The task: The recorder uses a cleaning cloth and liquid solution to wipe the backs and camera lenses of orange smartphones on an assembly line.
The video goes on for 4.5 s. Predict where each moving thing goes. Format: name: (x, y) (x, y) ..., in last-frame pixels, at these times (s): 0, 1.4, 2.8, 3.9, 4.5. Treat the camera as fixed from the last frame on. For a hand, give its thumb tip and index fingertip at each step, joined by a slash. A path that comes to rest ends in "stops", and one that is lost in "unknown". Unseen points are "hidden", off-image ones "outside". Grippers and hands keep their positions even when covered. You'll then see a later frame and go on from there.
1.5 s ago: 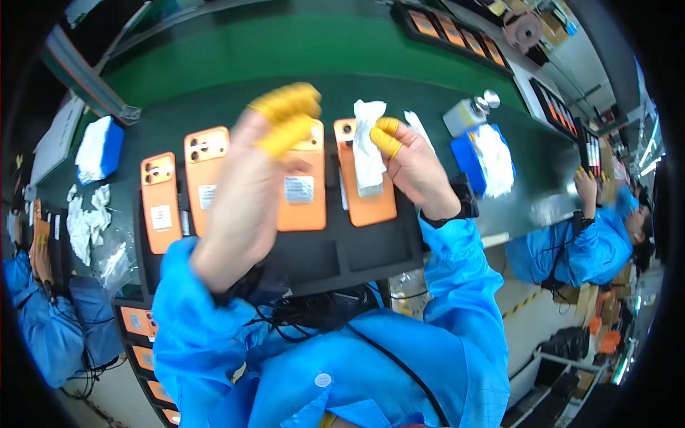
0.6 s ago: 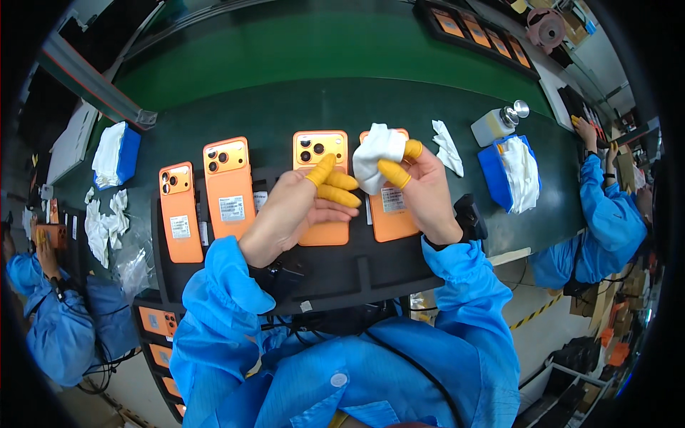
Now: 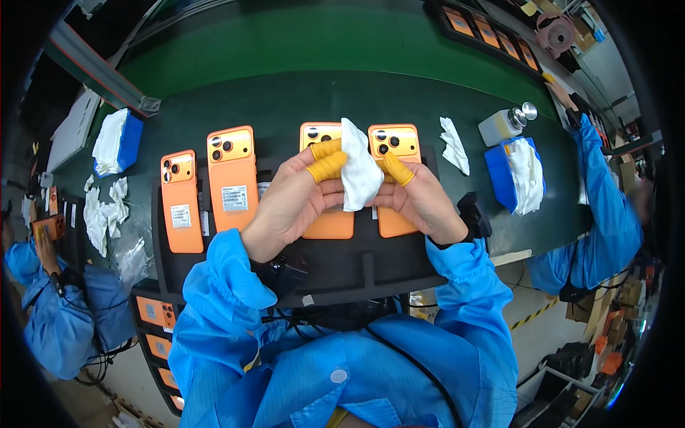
white cleaning cloth: (359, 166) (362, 162) (342, 171) (505, 103) (510, 105)
left hand: (333, 164)/(345, 143) (327, 158)/(336, 145) (315, 145)/(340, 133) (341, 306)/(352, 280) (358, 320)/(365, 283)
right hand: (386, 161)/(364, 158) (390, 159)/(383, 135) (354, 180)/(358, 142) (514, 112)/(517, 104) (522, 117)/(522, 107)

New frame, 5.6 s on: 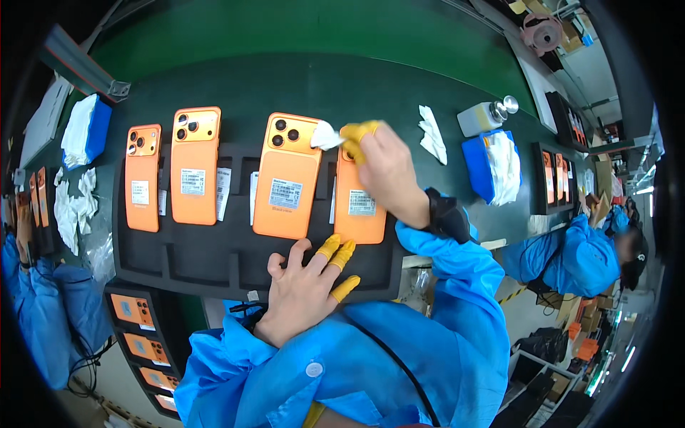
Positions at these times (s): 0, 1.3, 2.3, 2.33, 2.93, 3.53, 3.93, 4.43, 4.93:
white cleaning cloth: (327, 136) (340, 160) (340, 148) (342, 155) (361, 142) (329, 123) (358, 149) (346, 236) (325, 180)
right hand: (364, 153)/(358, 142) (373, 170)/(366, 158) (367, 152)/(366, 145) (368, 162)/(366, 156) (383, 151)/(382, 139) (363, 136)/(357, 127) (381, 161)/(381, 150) (374, 243)/(369, 238) (360, 180)/(348, 171)

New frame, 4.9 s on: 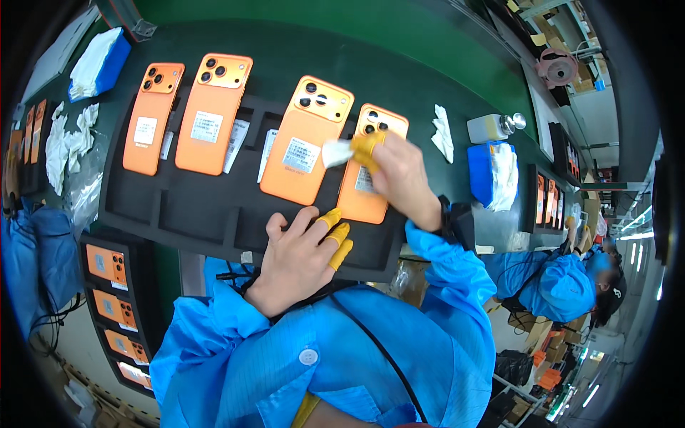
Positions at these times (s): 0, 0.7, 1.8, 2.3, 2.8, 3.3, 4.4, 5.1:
white cleaning cloth: (337, 153) (339, 78) (286, 90) (292, 105) (292, 112) (298, 90) (305, 101) (283, 112)
left hand: (340, 248)/(339, 230) (279, 212)/(275, 192) (279, 223)/(276, 208) (281, 223)/(279, 206) (279, 222)/(276, 205) (281, 222)/(278, 207) (283, 220)/(278, 202) (286, 217)/(278, 194)
right hand: (371, 160)/(362, 148) (361, 93)/(361, 83) (318, 111)/(311, 98) (308, 113)/(310, 101) (312, 111)/(312, 101) (317, 101)/(315, 92) (323, 107)/(322, 100) (309, 122)/(308, 110)

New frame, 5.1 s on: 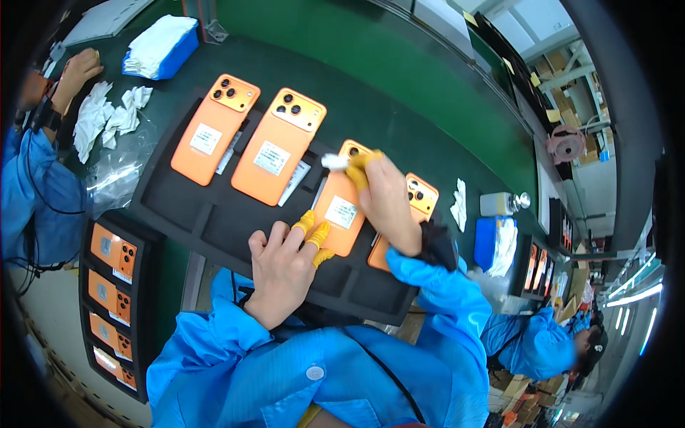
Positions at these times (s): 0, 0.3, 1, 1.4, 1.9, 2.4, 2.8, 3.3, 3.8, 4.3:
white cleaning cloth: (335, 163) (340, 176) (339, 174) (340, 176) (341, 175) (359, 161) (334, 153) (336, 155) (344, 164) (340, 138)
left hand: (317, 256)/(316, 235) (346, 287)/(355, 256) (458, 355)/(508, 355) (455, 356)/(504, 358) (486, 364)/(537, 333) (358, 309)/(371, 274) (317, 268)/(314, 255) (313, 267)/(311, 256) stops
right hand: (355, 177)/(359, 167) (360, 191)/(358, 179) (360, 187)/(361, 175) (356, 189)/(365, 184) (360, 188)/(367, 184) (372, 172)/(378, 166) (361, 165)/(359, 157) (359, 170)/(358, 161) (372, 179)/(371, 170) (363, 154)/(363, 146)

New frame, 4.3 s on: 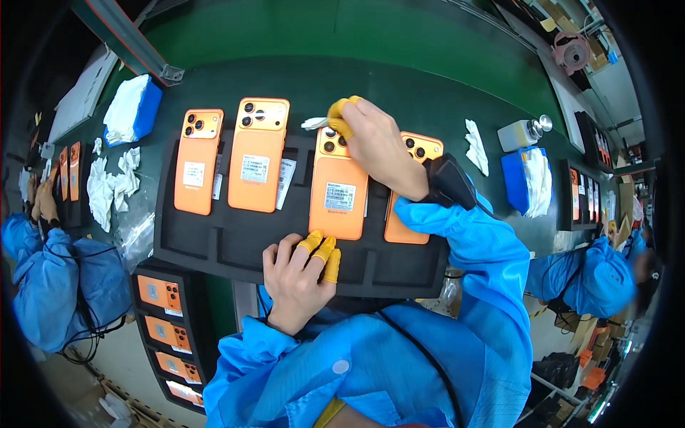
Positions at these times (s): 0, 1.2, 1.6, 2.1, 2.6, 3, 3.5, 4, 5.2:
white cleaning cloth: (316, 124) (313, 134) (313, 243) (345, 120) (324, 246) (338, 171) (265, 165) (254, 125) (264, 124)
black foam tray of orange phones: (291, 213) (291, 213) (291, 213) (291, 213) (291, 213) (313, 212) (318, 218) stops
left hand: (329, 257)/(325, 246) (334, 255)/(328, 247) (325, 258)/(319, 251) (325, 252)/(318, 244) (297, 259)/(286, 247) (337, 268)/(318, 282) (318, 257)/(306, 246) stops
right hand: (346, 131)/(341, 123) (343, 137)/(333, 129) (346, 238)/(333, 236) (365, 123)/(360, 113) (360, 244)/(346, 236) (359, 173)/(355, 162) (297, 150)/(282, 143) (284, 128)/(271, 121) (293, 128)/(283, 121)

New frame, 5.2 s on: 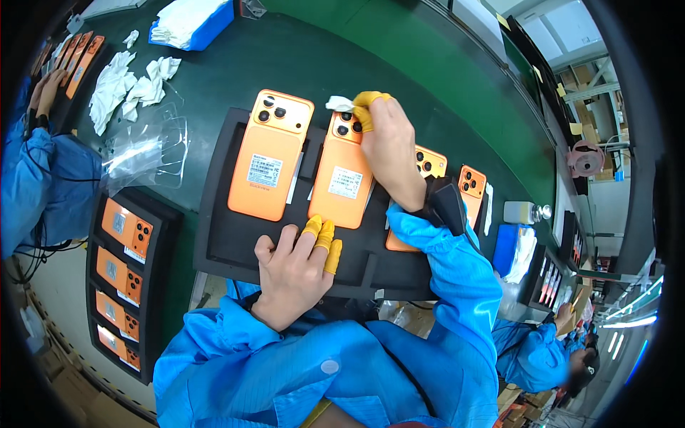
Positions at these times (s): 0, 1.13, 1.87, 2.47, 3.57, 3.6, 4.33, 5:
white cleaning cloth: (340, 105) (359, 122) (330, 173) (331, 209) (310, 221) (311, 227) (258, 130) (259, 126)
left hand: (330, 251)/(321, 241) (330, 252)/(323, 238) (334, 249)/(327, 239) (328, 251)/(322, 240) (329, 258)/(322, 251) (322, 256)/(316, 248) (274, 245)/(262, 237) (277, 239)/(263, 243)
right hand: (364, 124)/(361, 113) (382, 131)/(380, 120) (363, 168)/(352, 157) (362, 208)/(351, 200) (338, 221)/(327, 214) (340, 226)/(329, 219) (291, 123)/(283, 116) (291, 117)/(280, 109)

